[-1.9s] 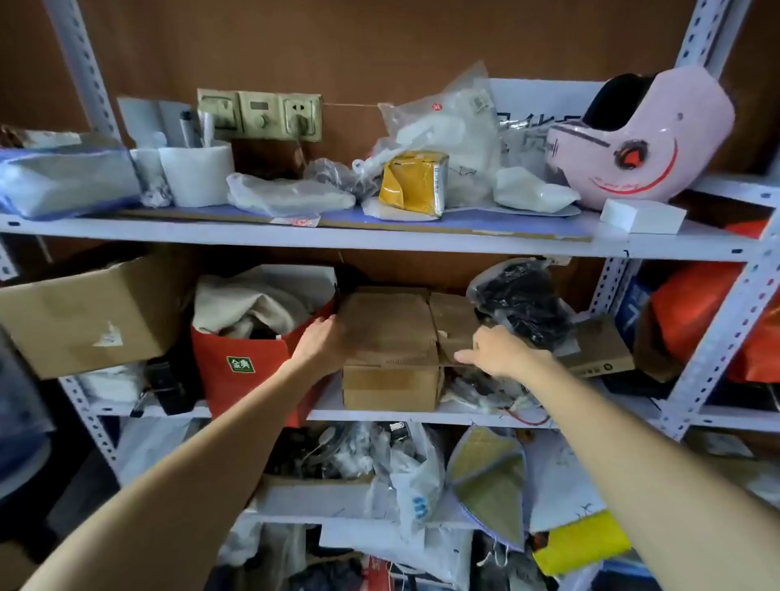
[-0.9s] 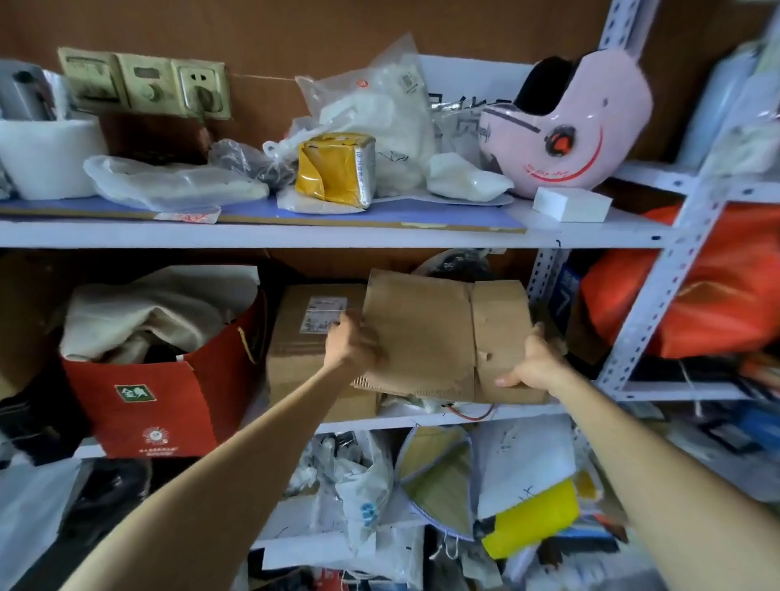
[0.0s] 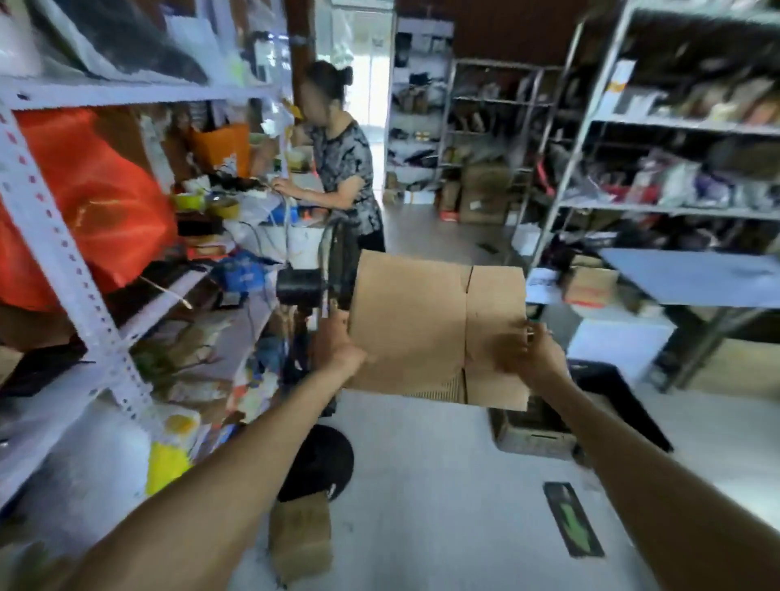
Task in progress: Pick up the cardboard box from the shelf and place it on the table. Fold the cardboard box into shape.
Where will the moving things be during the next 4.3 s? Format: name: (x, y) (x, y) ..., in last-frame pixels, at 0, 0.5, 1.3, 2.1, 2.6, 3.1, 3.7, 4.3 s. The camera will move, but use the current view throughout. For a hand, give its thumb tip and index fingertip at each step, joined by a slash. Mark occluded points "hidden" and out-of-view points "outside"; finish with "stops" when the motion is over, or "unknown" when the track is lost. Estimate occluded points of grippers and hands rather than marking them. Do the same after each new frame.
brown cardboard box: (436, 329) outside outside outside outside outside (753, 264) (751, 258)
left hand: (380, 361)/(358, 329) (703, 404)/(670, 364) (768, 336)/(755, 316) outside outside (762, 268)/(745, 264) (733, 272)/(716, 273) (726, 266)/(712, 265)
right hand: (499, 357)/(520, 328) outside outside outside outside outside outside/(774, 270) (766, 256)/(766, 259)

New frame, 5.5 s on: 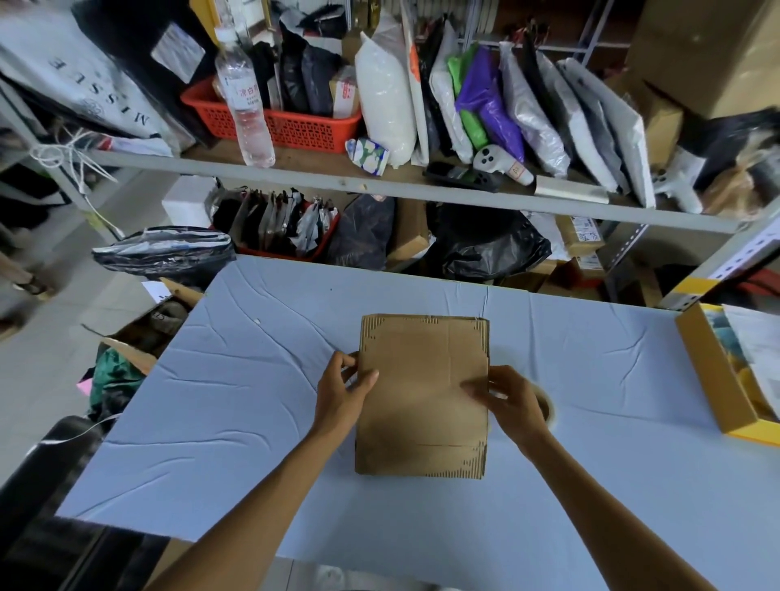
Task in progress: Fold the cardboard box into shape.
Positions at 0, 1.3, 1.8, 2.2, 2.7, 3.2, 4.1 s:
brown cardboard box: (423, 395) (437, 376) (439, 373) (432, 359) (436, 360) (431, 359) (426, 358)
left hand: (376, 371)/(359, 372) (391, 365)/(376, 354) (400, 351)/(389, 311) (394, 331)/(381, 334) (394, 332)/(384, 332) (387, 327)/(381, 326) (377, 320)/(373, 298)
right hand: (466, 389)/(478, 375) (483, 372)/(490, 370) (481, 361)/(495, 319) (485, 347)/(482, 338) (488, 347)/(490, 346) (485, 346)/(483, 338) (480, 328)/(496, 304)

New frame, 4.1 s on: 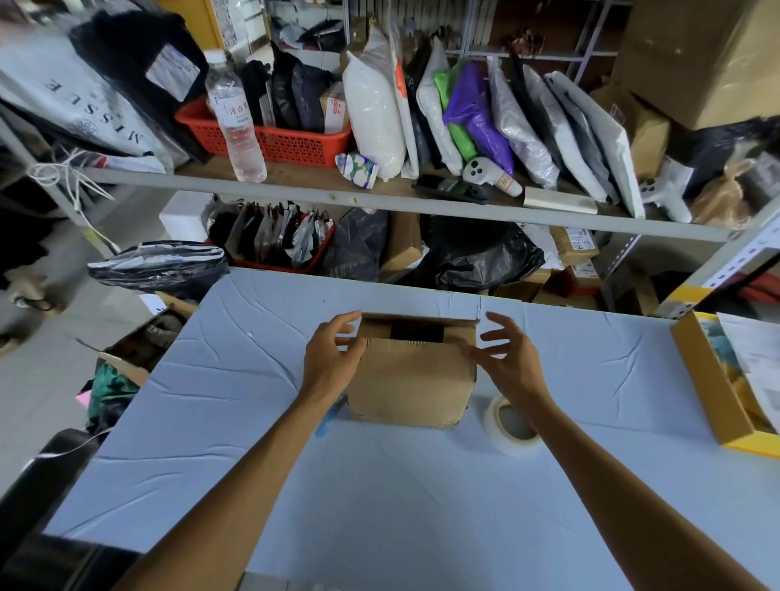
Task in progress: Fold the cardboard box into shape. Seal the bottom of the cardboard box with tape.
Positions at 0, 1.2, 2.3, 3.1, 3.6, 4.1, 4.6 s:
roll of clear tape: (514, 424) (511, 319) (470, 328) (446, 322) (454, 337) (444, 336) (492, 326)
left hand: (363, 334)/(359, 312) (419, 330)/(445, 304) (400, 293)/(393, 272) (387, 305)/(391, 298) (388, 305)/(390, 302) (382, 307)/(379, 300) (354, 299)/(347, 292)
right hand: (466, 342)/(482, 316) (496, 338)/(505, 292) (492, 289)/(469, 278) (488, 309)/(468, 254) (488, 300)/(469, 288) (457, 365)/(465, 331) (457, 343)/(503, 330)

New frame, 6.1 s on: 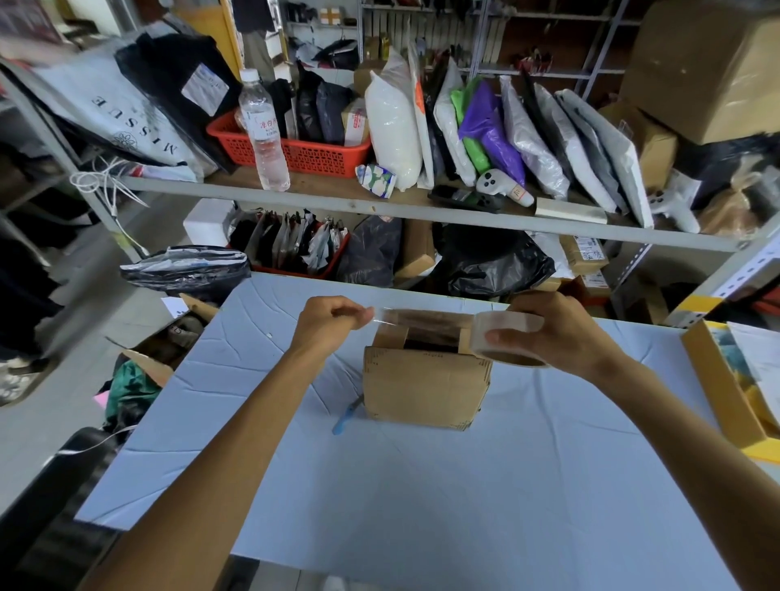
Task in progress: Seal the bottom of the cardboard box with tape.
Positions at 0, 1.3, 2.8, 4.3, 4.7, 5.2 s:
brown cardboard box: (427, 374) (427, 374) (427, 374) (431, 359) stops
roll of clear tape: (508, 338) (545, 366) (518, 353) (528, 367) (530, 374) (529, 376)
left hand: (374, 308)/(370, 313) (372, 328)/(365, 332) (373, 341)/(365, 341) (389, 325)/(376, 332) (390, 331)/(376, 335) (384, 333)/(375, 338)
right hand: (487, 336)/(511, 331) (514, 334)/(531, 345) (487, 353)/(503, 328) (487, 338)/(491, 339) (481, 344)/(504, 343) (480, 346)/(498, 346)

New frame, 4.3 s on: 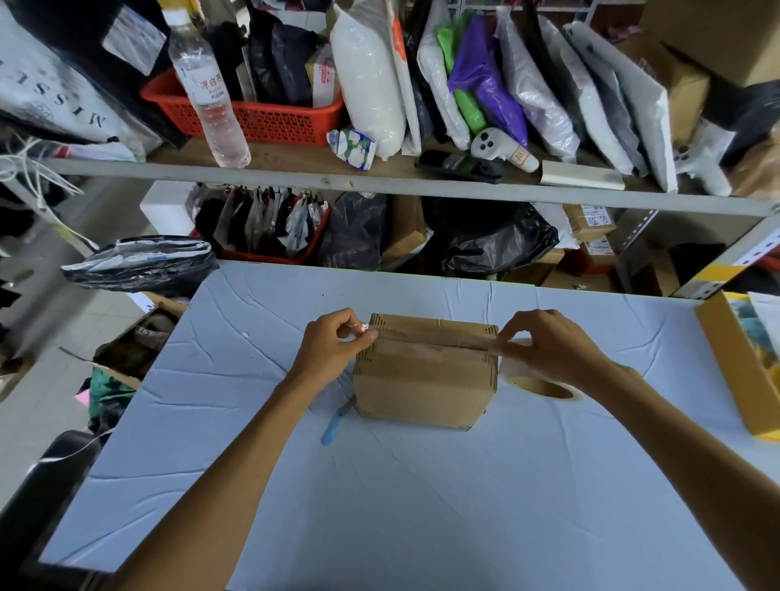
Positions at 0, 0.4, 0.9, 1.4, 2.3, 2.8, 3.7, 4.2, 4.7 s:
roll of clear tape: (540, 374) (542, 380) (540, 381) (542, 383) (535, 365) (539, 382) (539, 373) (534, 372) (532, 396)
left hand: (375, 330)/(361, 338) (378, 336)/(361, 342) (371, 337)/(360, 343) (372, 336)/(368, 347) (377, 325)/(365, 333) (377, 329)/(367, 341) (457, 358)/(450, 347) (505, 359)/(478, 344) (508, 383)/(492, 325)
right hand: (491, 341)/(496, 341) (483, 347)/(509, 343) (482, 348)/(503, 346) (484, 352)/(506, 349) (490, 337)/(521, 353) (499, 358)/(519, 362) (498, 359)/(527, 363) (509, 357)/(512, 353) (515, 379)/(511, 366)

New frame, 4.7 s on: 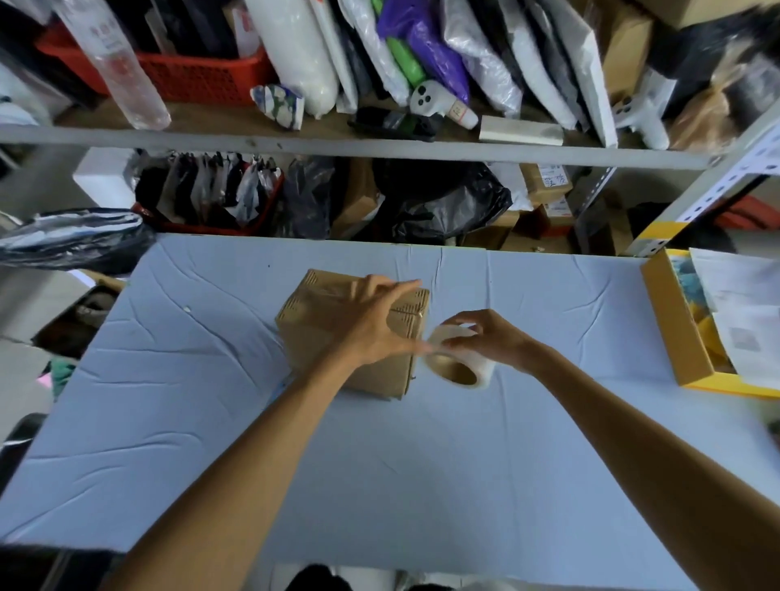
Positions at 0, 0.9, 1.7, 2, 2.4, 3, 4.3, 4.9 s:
brown cardboard box: (353, 333) (360, 317) (364, 311) stops
roll of clear tape: (459, 357) (447, 399) (457, 438) (450, 426) (448, 421) (448, 425) (453, 423) (451, 419)
small blue utility knife: (276, 392) (276, 392) (276, 392) (276, 392) (276, 392) hidden (378, 341) (394, 343)
left hand: (431, 346)/(419, 289) (404, 353)/(421, 309) (389, 346)/(417, 309) (384, 344)/(409, 305) (370, 297)/(387, 276) (299, 374)/(278, 368) (397, 336)/(381, 343) (403, 339)/(391, 346)
right hand: (442, 341)/(442, 329) (441, 374)/(431, 354) (434, 394)/(433, 394) (432, 388)/(430, 392) (425, 385)/(425, 385) (429, 390)/(426, 389) (432, 373)/(431, 384) (428, 369)/(429, 380)

